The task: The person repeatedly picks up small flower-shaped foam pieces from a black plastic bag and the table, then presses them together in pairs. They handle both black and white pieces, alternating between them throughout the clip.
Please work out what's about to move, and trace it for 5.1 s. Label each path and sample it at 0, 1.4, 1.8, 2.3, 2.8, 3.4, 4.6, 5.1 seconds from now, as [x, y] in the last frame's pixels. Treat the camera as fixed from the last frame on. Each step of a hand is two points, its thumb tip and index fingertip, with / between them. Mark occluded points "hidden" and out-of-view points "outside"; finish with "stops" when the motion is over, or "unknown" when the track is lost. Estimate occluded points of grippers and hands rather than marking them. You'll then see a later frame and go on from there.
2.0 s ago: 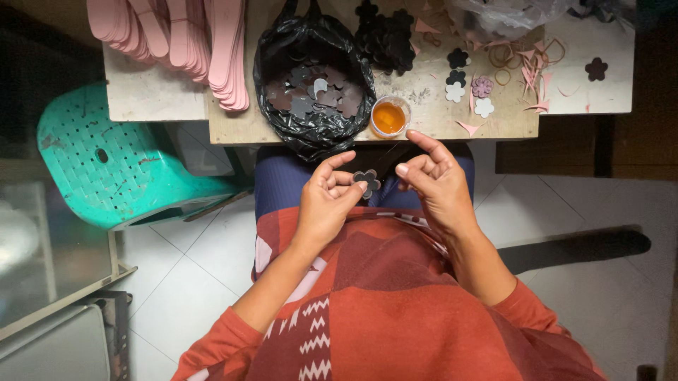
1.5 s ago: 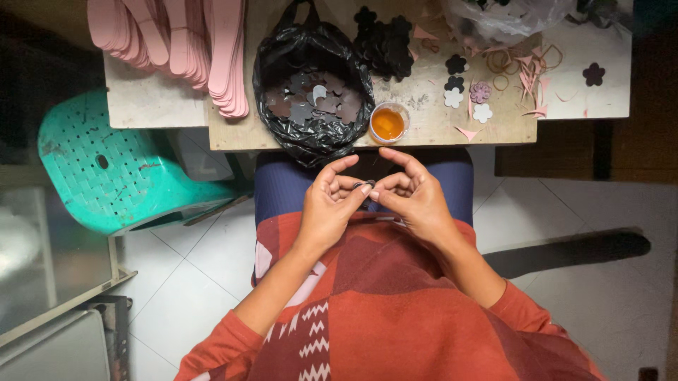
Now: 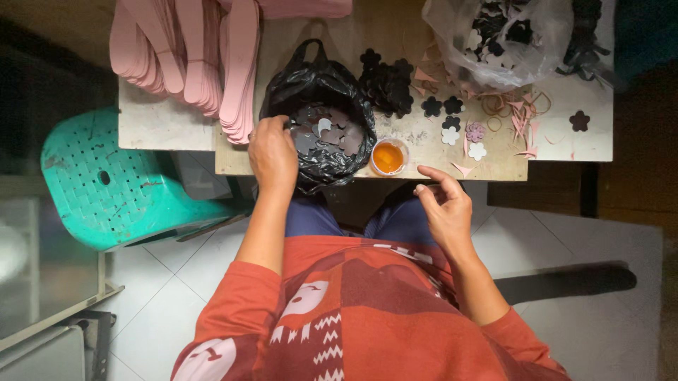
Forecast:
foam flower with white and black sides: [449, 135] [398, 213] [381, 212] [384, 213] [381, 216] [382, 218] [396, 205] [393, 213]
grey foam flower: hidden hidden hidden hidden hidden hidden [284, 149] [360, 203]
left hand: [287, 121]/[285, 106] [392, 220]/[396, 205] [380, 215]/[383, 194] [378, 215]/[378, 186] [375, 214]/[375, 187] [375, 213]/[373, 187] [294, 137]/[281, 131] [357, 195]/[354, 188]
right hand: [419, 184]/[421, 165] [401, 225]/[435, 180] [415, 226]/[401, 216] [406, 233]/[399, 220] [401, 235]/[395, 223] [415, 224]/[420, 202] [404, 219]/[418, 190] [408, 224]/[420, 190]

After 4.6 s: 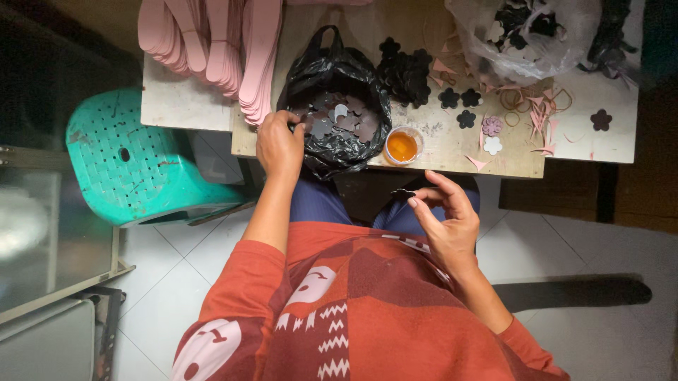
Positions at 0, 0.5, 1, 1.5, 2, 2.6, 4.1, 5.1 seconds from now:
foam flower with white and black sides: [405, 193] [404, 199] [401, 203] [408, 202] [405, 204] [395, 208] [389, 217] [386, 209]
grey foam flower: [297, 126] [369, 184] [382, 202] [379, 204] [383, 204] [389, 208] [387, 217] [385, 206]
left hand: [307, 115]/[296, 107] [367, 175]/[365, 168] [380, 191]/[381, 189] [382, 197]/[384, 195] [381, 193]/[389, 187] [370, 185]/[396, 189] [375, 195]/[381, 181] [386, 205]/[373, 170]
right hand: [412, 202]/[428, 172] [417, 206]/[430, 173] [414, 210]/[426, 177] [420, 208]/[434, 174] [417, 210]/[431, 174] [409, 211]/[420, 172] [403, 216]/[411, 171] [412, 207]/[424, 168]

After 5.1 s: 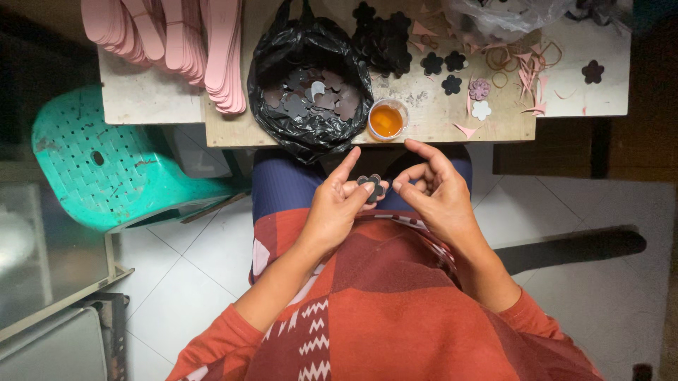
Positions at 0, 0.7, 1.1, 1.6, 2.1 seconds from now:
right hand: [396, 185]/[407, 143] [382, 189]/[395, 149] stops

